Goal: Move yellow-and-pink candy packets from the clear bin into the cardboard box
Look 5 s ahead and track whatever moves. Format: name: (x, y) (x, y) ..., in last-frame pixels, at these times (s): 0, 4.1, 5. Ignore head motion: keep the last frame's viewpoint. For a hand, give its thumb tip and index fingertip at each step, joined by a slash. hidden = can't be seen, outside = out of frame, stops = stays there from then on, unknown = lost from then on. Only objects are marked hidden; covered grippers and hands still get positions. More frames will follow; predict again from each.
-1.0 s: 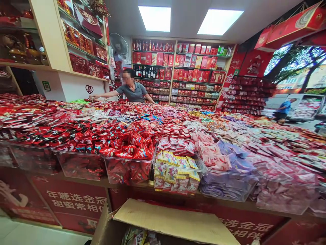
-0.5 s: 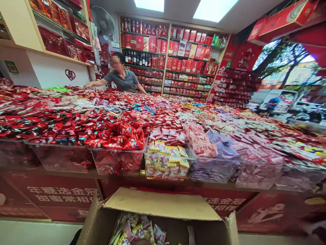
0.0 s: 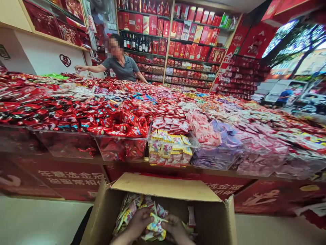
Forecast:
left hand: (156, 215)/(154, 214) (142, 207)/(144, 207) (152, 213)/(150, 214)

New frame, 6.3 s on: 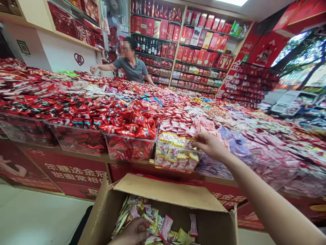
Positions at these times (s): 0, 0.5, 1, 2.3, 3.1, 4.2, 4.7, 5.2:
yellow-and-pink candy packet: (190, 144) (185, 147) (184, 147) hidden hidden hidden hidden hidden
pink-and-white candy packet: hidden hidden hidden hidden (165, 240) (190, 121) (172, 123) hidden
yellow-and-pink candy packet: hidden hidden hidden hidden outside hidden hidden (158, 235)
left hand: (151, 233)/(148, 230) (152, 232)/(149, 230) (151, 232)/(148, 229) (144, 227)/(149, 221) (156, 229)/(155, 237) unknown
right hand: (192, 143)/(192, 143) (189, 147)/(188, 149) (187, 147)/(186, 150) (167, 228)/(163, 230) (172, 235)/(174, 240) (194, 117)/(193, 115) (174, 120)/(171, 121) (171, 231)/(168, 221)

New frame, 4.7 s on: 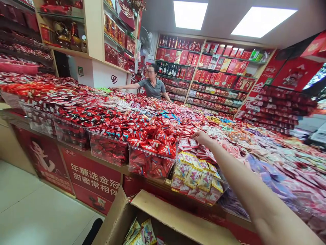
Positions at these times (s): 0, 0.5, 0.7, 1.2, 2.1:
yellow-and-pink candy packet: hidden outside outside outside (202, 244)
right hand: (195, 138)/(192, 139) outside outside outside (210, 244)/outside

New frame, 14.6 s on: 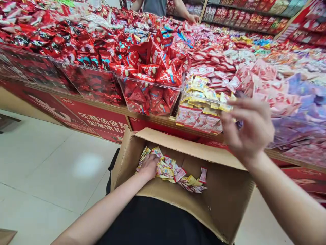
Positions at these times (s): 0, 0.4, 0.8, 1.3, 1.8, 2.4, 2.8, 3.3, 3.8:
yellow-and-pink candy packet: hidden hidden (170, 164) (170, 172) hidden hidden hidden hidden hidden
yellow-and-pink candy packet: hidden hidden hidden hidden hidden hidden hidden (169, 173) (177, 175)
left hand: (156, 166)/(161, 161) (156, 170)/(159, 167) (169, 169)/(171, 169) (169, 173)/(170, 172) (157, 169)/(158, 161) (166, 162)/(165, 160) (158, 157)/(158, 154) (168, 173)/(169, 170) (173, 171)/(175, 169)
right hand: (218, 129)/(216, 123) (168, 173)/(165, 172) (174, 162)/(174, 164) (173, 173)/(175, 173) (184, 177)/(184, 174) (178, 167)/(176, 166) (185, 165)/(185, 165) (171, 172)/(171, 168) (186, 166)/(183, 166)

